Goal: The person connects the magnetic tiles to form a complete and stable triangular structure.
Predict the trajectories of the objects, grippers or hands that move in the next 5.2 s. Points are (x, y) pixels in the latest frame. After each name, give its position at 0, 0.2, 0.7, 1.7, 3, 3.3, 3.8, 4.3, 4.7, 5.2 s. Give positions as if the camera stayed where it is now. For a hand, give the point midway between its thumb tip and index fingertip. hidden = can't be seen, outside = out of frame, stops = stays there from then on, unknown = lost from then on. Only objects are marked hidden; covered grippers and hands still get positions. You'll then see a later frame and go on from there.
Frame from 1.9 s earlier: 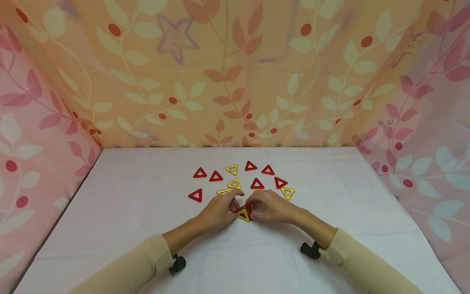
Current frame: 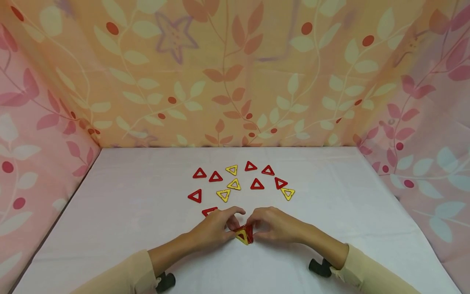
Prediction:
red triangular magnetic tile: (209, 213) (209, 213) (209, 213) (209, 213) (216, 213) (220, 213) (227, 211) (232, 210) (234, 209) (237, 208)
yellow triangular magnetic tile: (288, 194) (288, 194) (288, 194) (288, 194) (276, 200) (271, 203) (264, 204) (259, 205) (255, 207) (254, 207)
left hand: (241, 226) (240, 227) (231, 218) (206, 208) (217, 208) (221, 207) (228, 205) (232, 204) (235, 203) (238, 202)
right hand: (248, 233) (249, 234) (262, 216) (292, 194) (278, 201) (273, 203) (266, 206) (260, 206) (256, 208) (255, 208)

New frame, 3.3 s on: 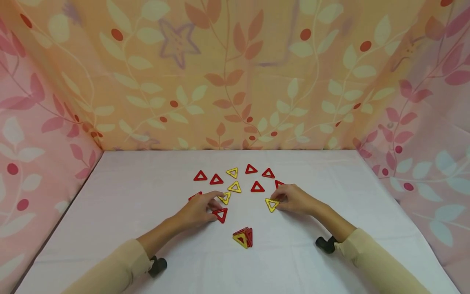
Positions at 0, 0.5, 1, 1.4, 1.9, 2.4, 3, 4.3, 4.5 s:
red triangular magnetic tile: (221, 215) (228, 212) (232, 212) (234, 211) (238, 210) (240, 209) (245, 209) stops
yellow triangular magnetic tile: (272, 205) (264, 206) (259, 207) (256, 209) stops
left hand: (222, 209) (228, 207) (233, 206) (235, 205) (238, 205) (241, 205) (246, 204) stops
right hand: (273, 205) (266, 208) (260, 209) (257, 210) (255, 210) (255, 211) (255, 211) (254, 207) (253, 206)

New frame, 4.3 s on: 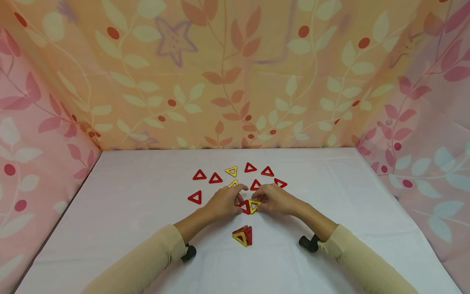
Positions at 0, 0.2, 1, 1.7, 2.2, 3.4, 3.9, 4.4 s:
yellow triangular magnetic tile: (226, 196) (226, 196) (226, 196) (226, 196) (226, 196) (231, 200) (234, 200) (235, 200)
left hand: (245, 202) (245, 202) (244, 201) (241, 194) (225, 184) (228, 194) (231, 194) (233, 194)

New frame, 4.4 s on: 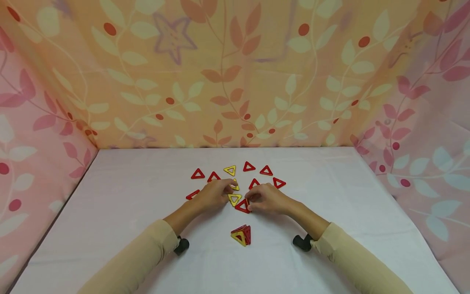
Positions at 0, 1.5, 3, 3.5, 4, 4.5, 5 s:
yellow triangular magnetic tile: (234, 199) (239, 199) (242, 202) (242, 202) (242, 202) (244, 202) (247, 201)
left hand: (232, 193) (238, 192) (243, 202) (240, 204) (240, 204) (240, 200) (243, 204)

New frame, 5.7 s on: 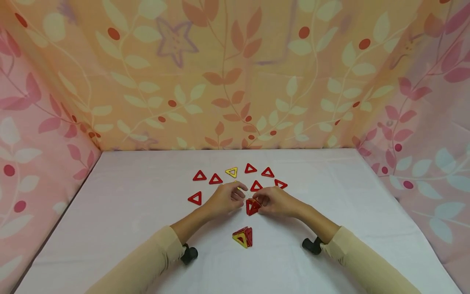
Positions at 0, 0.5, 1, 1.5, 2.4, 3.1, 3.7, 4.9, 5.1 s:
yellow triangular magnetic tile: (235, 185) (235, 185) (234, 189) (235, 200) (237, 207) (238, 207) (241, 207) stops
left hand: (245, 198) (234, 185) (236, 186) (236, 197) (238, 203) (238, 203) (239, 203) (242, 200) (244, 200)

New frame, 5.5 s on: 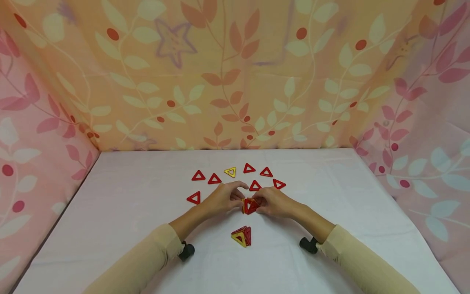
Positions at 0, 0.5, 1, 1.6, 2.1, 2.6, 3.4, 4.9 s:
red triangular magnetic tile: (248, 206) (248, 206) (249, 206) (249, 206) (248, 205) (247, 206) (241, 209) (236, 217)
yellow triangular magnetic tile: (254, 204) (254, 204) (254, 204) (254, 204) (253, 204) (251, 204) (245, 207) (240, 213)
yellow triangular magnetic tile: (250, 202) (251, 202) (251, 202) (251, 202) (250, 201) (248, 202) (243, 204) (237, 212)
left hand: (246, 198) (248, 198) (248, 198) (251, 199) (248, 204) (247, 204) (240, 207) (232, 212)
right hand: (253, 207) (252, 207) (253, 207) (252, 207) (252, 207) (251, 208) (243, 209) (240, 214)

